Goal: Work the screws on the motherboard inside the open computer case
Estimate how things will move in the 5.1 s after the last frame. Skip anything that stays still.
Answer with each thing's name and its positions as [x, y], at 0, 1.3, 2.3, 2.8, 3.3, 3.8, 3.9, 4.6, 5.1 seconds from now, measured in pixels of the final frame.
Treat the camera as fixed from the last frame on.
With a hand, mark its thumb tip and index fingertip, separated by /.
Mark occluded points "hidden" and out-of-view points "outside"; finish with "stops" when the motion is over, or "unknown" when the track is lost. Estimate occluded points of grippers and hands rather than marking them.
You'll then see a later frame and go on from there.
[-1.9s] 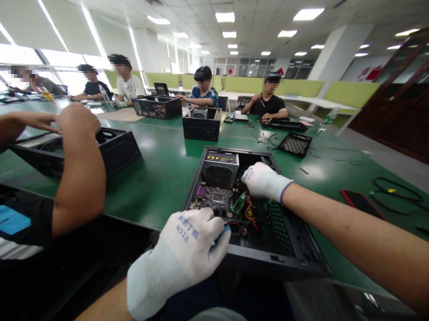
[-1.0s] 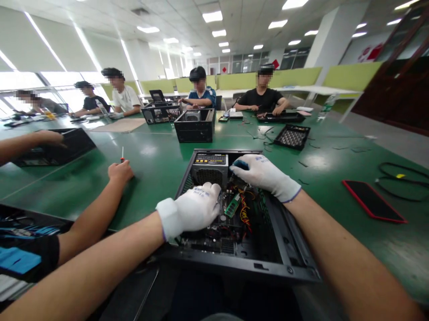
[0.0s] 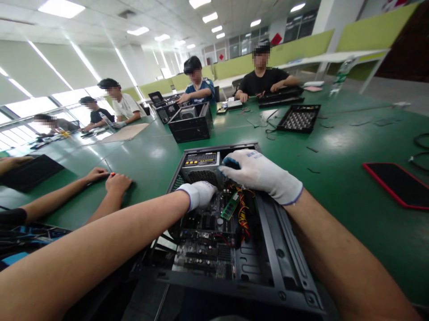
black computer case with green RAM stick: [225, 227] [225, 227] [225, 227] [203, 213] [129, 193] [92, 183] stops
left hand: [210, 204]/[214, 197] [209, 207]/[214, 197] [219, 200]/[216, 190] [206, 230]/[205, 229] [187, 241]/[187, 229] [182, 220]/[185, 217] [183, 220]/[185, 218] [79, 186]/[87, 195] [74, 186]/[74, 195]
right hand: [220, 168]/[225, 168] [219, 171]/[226, 173] [235, 170]/[242, 151] [250, 180]/[250, 164] unknown

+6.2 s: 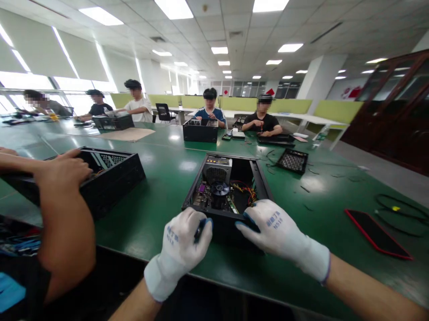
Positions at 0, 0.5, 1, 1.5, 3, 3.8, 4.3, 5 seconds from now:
black computer case with red graphics card: [227, 196] [245, 223] [246, 228] [253, 237] stops
black CPU cooler fan with red label: [221, 189] [221, 189] [221, 189] [228, 217] [228, 215] [250, 204] [248, 199] hidden
left hand: [207, 221]/[206, 223] [238, 241]/[229, 246] [243, 261]/[234, 265] [244, 260]/[235, 261] [245, 259]/[236, 263] [244, 259]/[235, 264] [240, 260]/[235, 256] [224, 230]/[231, 216]
right hand: [238, 224]/[249, 221] [270, 283]/[279, 276] [278, 274]/[275, 269] [253, 251]/[255, 254] [238, 232]/[238, 220] [256, 215]/[254, 213] [249, 204]/[251, 201] [248, 191]/[251, 193]

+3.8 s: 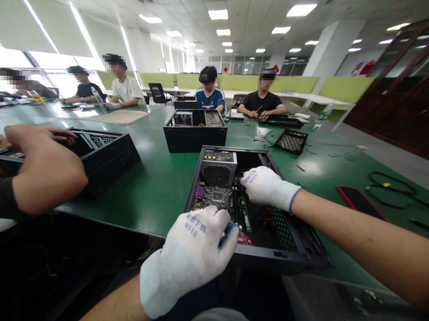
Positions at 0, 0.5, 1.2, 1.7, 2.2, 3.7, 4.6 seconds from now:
left hand: [233, 226]/[225, 231] [229, 227]/[226, 224] [218, 205]/[225, 193] [218, 204]/[221, 193] [220, 199]/[220, 193] [218, 200]/[220, 193] [217, 195]/[219, 189]
right hand: [249, 190]/[248, 189] [243, 181]/[246, 179] [242, 167]/[245, 170] [245, 168]/[246, 169] [244, 169]/[246, 170] stops

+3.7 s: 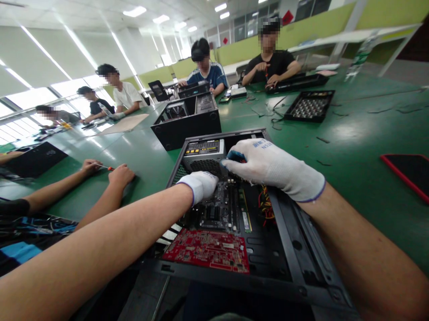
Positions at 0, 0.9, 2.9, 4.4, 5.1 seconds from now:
black computer case with red graphics card: [229, 214] [229, 214] [202, 204] [91, 172] [91, 172]
large black computer case with blue motherboard: [186, 120] [186, 120] [186, 120] [185, 123] [199, 159]
left hand: [212, 197]/[215, 188] [209, 191]/[214, 184] [184, 232]/[190, 229] [179, 211]/[181, 208] [177, 216]/[179, 213]
right hand: [224, 162]/[231, 163] [224, 162]/[232, 164] [249, 174]/[245, 154] [188, 128]/[190, 120] [200, 173]/[215, 163]

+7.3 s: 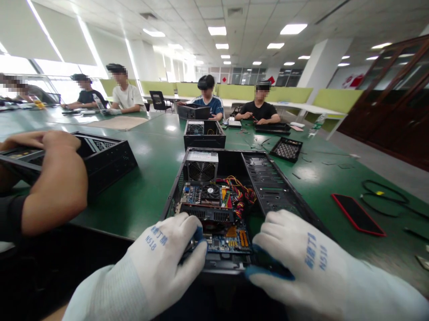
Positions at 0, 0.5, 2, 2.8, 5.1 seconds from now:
large black computer case with blue motherboard: [235, 211] [233, 220] [233, 220] [233, 220] [123, 178]
black CPU cooler fan with white label: [210, 192] [209, 190] [231, 178] [232, 178] hidden
left hand: [199, 243]/[199, 233] [199, 200]/[201, 180] [211, 205]/[213, 197] [212, 205]/[214, 196] [183, 225]/[185, 221]
right hand: [251, 274]/[254, 252] [212, 203]/[214, 188] [230, 189]/[237, 179] [230, 190]/[237, 180] [177, 155]/[178, 149]

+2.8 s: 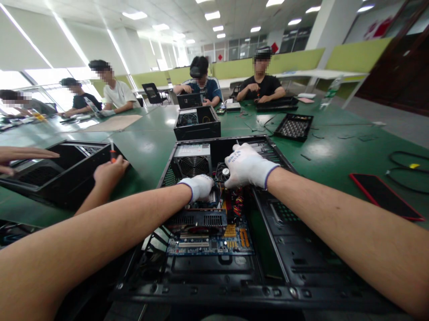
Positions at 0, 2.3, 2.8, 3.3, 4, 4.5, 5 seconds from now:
large black computer case with blue motherboard: [228, 223] [117, 183] [92, 170] stops
black computer case with green motherboard: [197, 123] [197, 123] [194, 127] [195, 131] [211, 190] [228, 223] [239, 228]
CPU cooler fan with turquoise blades: hidden hidden hidden [189, 126] [189, 126] [189, 126] [219, 191]
left hand: [209, 202]/[211, 191] [178, 227]/[181, 222] [171, 220]/[176, 220] [172, 221]/[174, 217] [152, 218]/[158, 221] [211, 262]/[202, 260] [223, 256]/[213, 247]
right hand: [225, 185]/[233, 173] [167, 152]/[168, 145] [202, 132]/[204, 126] [201, 133]/[202, 127] [222, 223]/[235, 212] [250, 299]/[254, 286] [226, 219]/[226, 213]

